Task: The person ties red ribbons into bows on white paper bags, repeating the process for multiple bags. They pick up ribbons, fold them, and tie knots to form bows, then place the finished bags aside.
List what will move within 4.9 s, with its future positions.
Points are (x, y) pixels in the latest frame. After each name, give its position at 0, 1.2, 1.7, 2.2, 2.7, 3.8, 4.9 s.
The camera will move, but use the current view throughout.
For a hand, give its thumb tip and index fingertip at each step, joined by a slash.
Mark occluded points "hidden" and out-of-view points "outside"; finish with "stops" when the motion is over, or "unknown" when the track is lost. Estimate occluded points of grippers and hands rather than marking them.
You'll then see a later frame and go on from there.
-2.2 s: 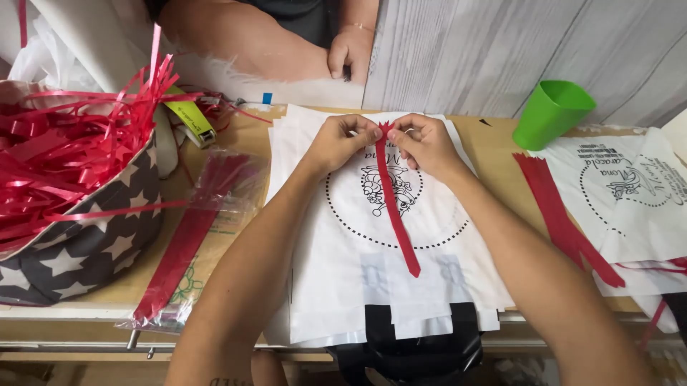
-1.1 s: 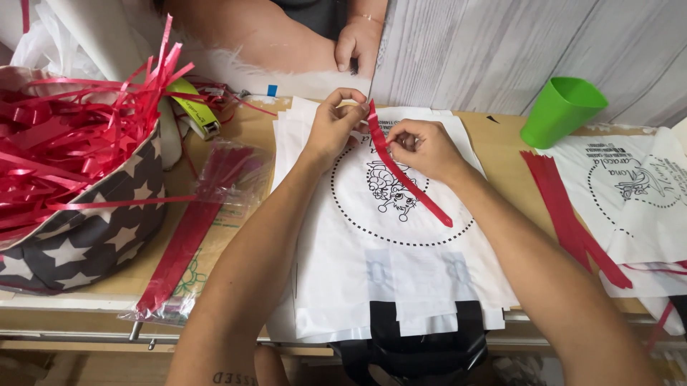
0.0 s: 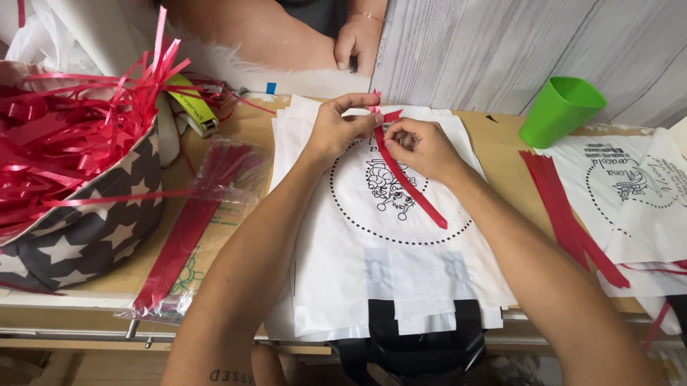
red pull-bow ribbon: (398, 173) (398, 171) (402, 168) (401, 166) (403, 159) stops
left hand: (383, 121)/(377, 102) (380, 110)/(377, 94) (395, 120)/(391, 105) (393, 124)/(392, 119) (391, 115)/(387, 97) (386, 107)/(386, 108) (387, 107)/(385, 105)
right hand: (389, 143)/(387, 140) (385, 141)/(386, 133) (389, 132)/(394, 121) (390, 133)/(400, 110) (390, 127)/(394, 125) (387, 130)/(392, 125) (397, 124)/(391, 126)

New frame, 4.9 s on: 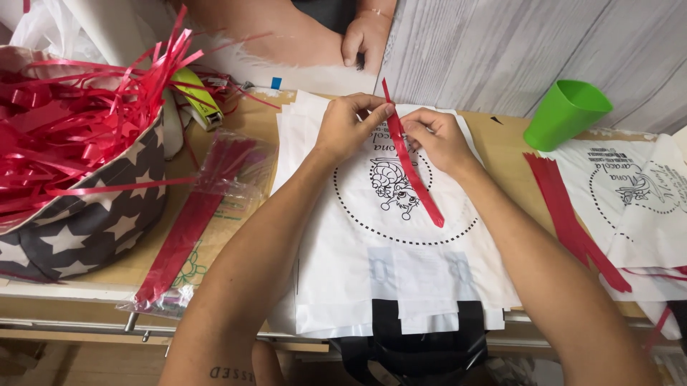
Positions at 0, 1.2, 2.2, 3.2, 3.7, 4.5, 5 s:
right hand: (403, 123)/(397, 125) (395, 124)/(393, 130) (392, 122)/(388, 126) (397, 129)/(397, 121) (395, 128)/(396, 126) stops

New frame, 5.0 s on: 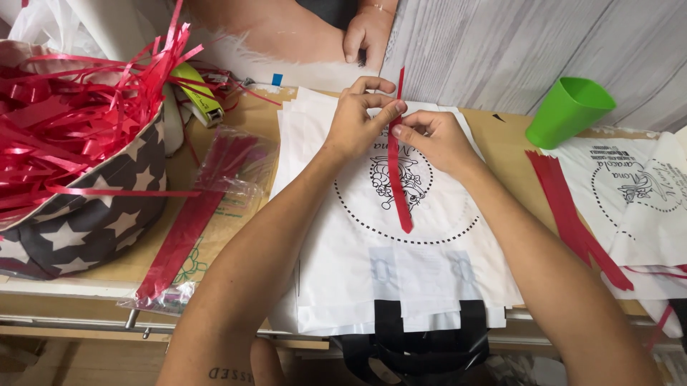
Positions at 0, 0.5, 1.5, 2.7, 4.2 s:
red pull-bow ribbon: (393, 155) (394, 157) (396, 158) (395, 165) (390, 173)
left hand: (403, 102)/(404, 103) (401, 102)/(402, 105) (390, 106)/(394, 101) (401, 113)/(401, 112) (400, 124)/(399, 127)
right hand: (394, 130)/(395, 129) (391, 129)/(393, 135) (391, 131)/(395, 139) (410, 117)/(409, 119) (408, 129)/(411, 127)

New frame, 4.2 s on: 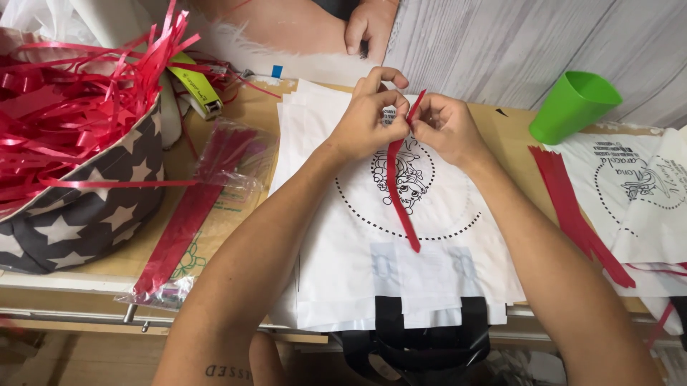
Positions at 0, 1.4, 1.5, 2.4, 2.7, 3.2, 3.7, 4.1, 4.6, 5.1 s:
red pull-bow ribbon: (392, 168) (389, 164) (389, 165) (400, 156) (402, 157) (395, 152) (392, 161) (402, 151) (398, 149) (410, 142)
left hand: (403, 119)/(402, 122) (406, 118)/(404, 119) (407, 120)/(405, 120) (398, 101)/(401, 103) (399, 100)/(402, 102) (408, 103)/(410, 106) (415, 119)/(412, 119) (419, 131)/(415, 130) (411, 127)/(411, 126) (420, 135)/(414, 141)
right hand: (411, 124)/(414, 122) (415, 118)/(414, 120) (413, 116)/(413, 121) (395, 125)/(402, 134) (395, 125)/(404, 134) (407, 109)/(400, 114) (412, 101)/(412, 103) (430, 85)/(432, 87) (407, 112)/(407, 106) (425, 89)/(422, 98)

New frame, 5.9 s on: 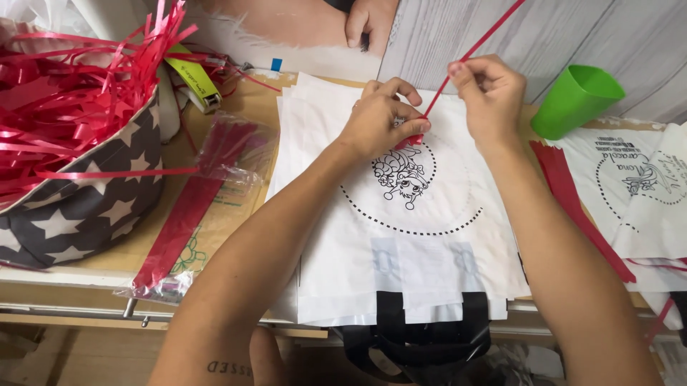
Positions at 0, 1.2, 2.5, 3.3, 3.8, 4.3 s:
red pull-bow ribbon: (415, 136) (414, 126) (400, 122) (374, 96) (374, 92) (363, 94)
left hand: (430, 124)/(423, 130) (417, 131)/(416, 126) (410, 97)/(408, 96) (369, 59)/(367, 72) (354, 52)/(353, 62) (341, 48)/(341, 55)
right hand: (453, 63)/(455, 70) (419, 93)/(422, 106) (416, 95)/(415, 88) (405, 104)/(403, 110) (397, 121)/(395, 126) (397, 125)/(392, 134)

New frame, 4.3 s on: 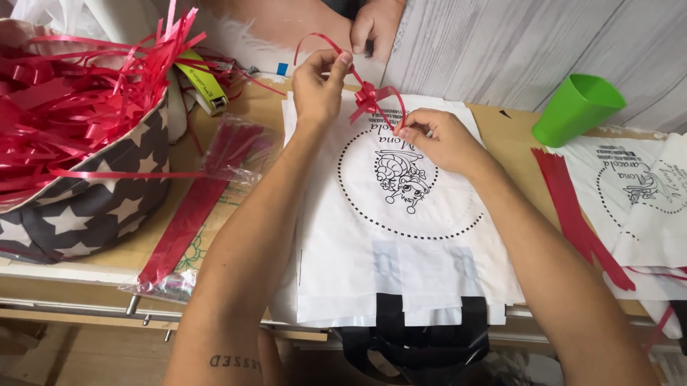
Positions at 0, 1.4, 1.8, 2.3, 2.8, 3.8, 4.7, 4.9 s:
red pull-bow ribbon: (368, 98) (410, 131) (413, 137) (410, 135) (404, 128) (407, 121) stops
left hand: (347, 52)/(347, 60) (422, 117)/(419, 95) (412, 123)/(412, 106) (412, 111)/(411, 102) (410, 100)/(409, 92) (409, 94)/(407, 91) (411, 101)/(410, 99) (411, 101)/(410, 100)
right hand: (401, 129)/(396, 137) (415, 100)/(421, 95) (413, 103)/(438, 71) (420, 103)/(413, 101) (415, 110)/(408, 108) (407, 110)/(408, 102) (405, 107)/(410, 101) (411, 106)/(415, 100)

